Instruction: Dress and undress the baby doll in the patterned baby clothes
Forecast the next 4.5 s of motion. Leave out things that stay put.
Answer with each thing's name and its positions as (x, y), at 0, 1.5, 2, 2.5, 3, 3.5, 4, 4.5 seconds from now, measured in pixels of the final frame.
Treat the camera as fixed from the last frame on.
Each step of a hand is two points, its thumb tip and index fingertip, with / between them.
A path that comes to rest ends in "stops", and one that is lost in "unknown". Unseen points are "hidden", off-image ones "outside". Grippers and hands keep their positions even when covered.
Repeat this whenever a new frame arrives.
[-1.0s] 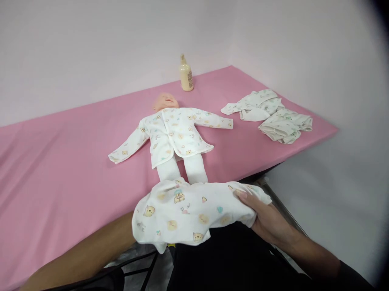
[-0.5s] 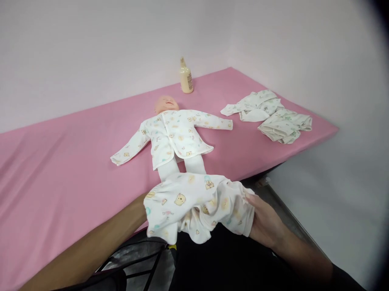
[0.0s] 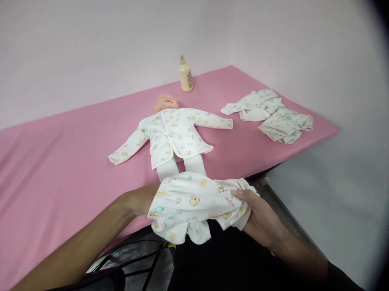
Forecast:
white patterned baby pants: (198, 206) (190, 229) (194, 231) (201, 225) (213, 223) (218, 212) (214, 204) (216, 205)
right hand: (231, 190)/(214, 184) (199, 210)/(195, 214) (201, 222)/(192, 230) (215, 218)/(209, 210) (240, 206)/(229, 192) (235, 211)/(230, 184) (211, 203)/(210, 180) unknown

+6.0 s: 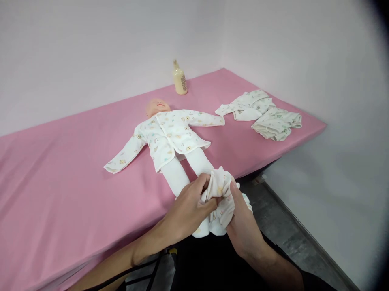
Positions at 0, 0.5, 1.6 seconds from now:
white patterned baby pants: (219, 202) (215, 202) (201, 202)
left hand: (217, 196)/(216, 190) (200, 184)/(207, 182) (165, 210)/(169, 188)
right hand: (231, 181)/(215, 173) (231, 185)/(216, 175) (213, 180)/(209, 174)

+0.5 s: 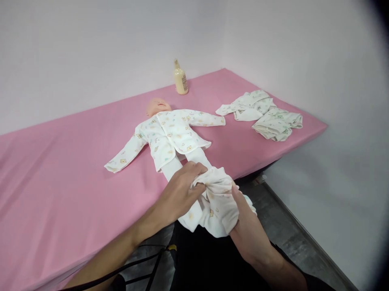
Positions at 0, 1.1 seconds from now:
white patterned baby pants: (216, 202) (202, 202)
left hand: (200, 184)/(207, 182) (165, 210)/(169, 188)
right hand: (232, 185)/(216, 175) (213, 180)/(210, 174)

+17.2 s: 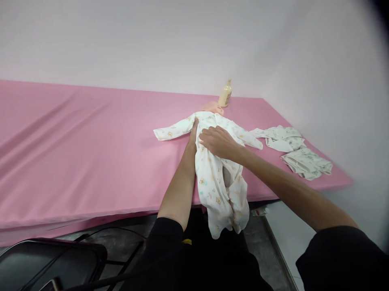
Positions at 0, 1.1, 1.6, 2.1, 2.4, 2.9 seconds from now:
right hand: (204, 140)/(206, 144) (243, 153)/(239, 152) (242, 146)/(241, 149) (244, 137)/(244, 145) (242, 140)/(241, 142) (207, 146)/(204, 144)

